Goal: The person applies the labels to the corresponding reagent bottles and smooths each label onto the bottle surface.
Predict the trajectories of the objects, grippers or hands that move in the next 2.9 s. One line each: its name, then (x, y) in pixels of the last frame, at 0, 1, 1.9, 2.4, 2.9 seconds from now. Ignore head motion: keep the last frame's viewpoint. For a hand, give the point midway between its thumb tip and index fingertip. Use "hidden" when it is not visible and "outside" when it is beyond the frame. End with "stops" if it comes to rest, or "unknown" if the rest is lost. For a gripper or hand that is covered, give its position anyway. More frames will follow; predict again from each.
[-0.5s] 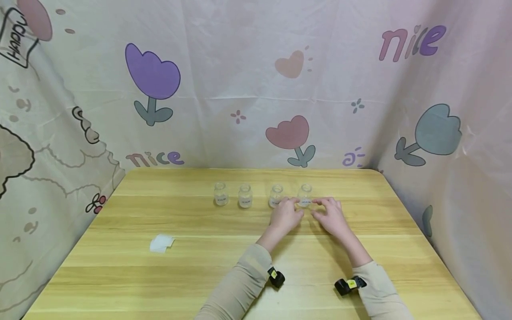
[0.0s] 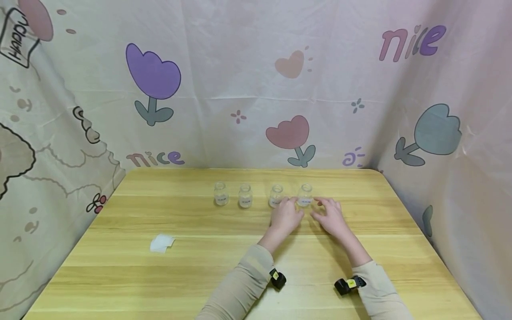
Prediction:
left hand: (296, 205) (296, 199) (296, 196) (294, 197) (291, 193)
right hand: (310, 206) (307, 198) stops

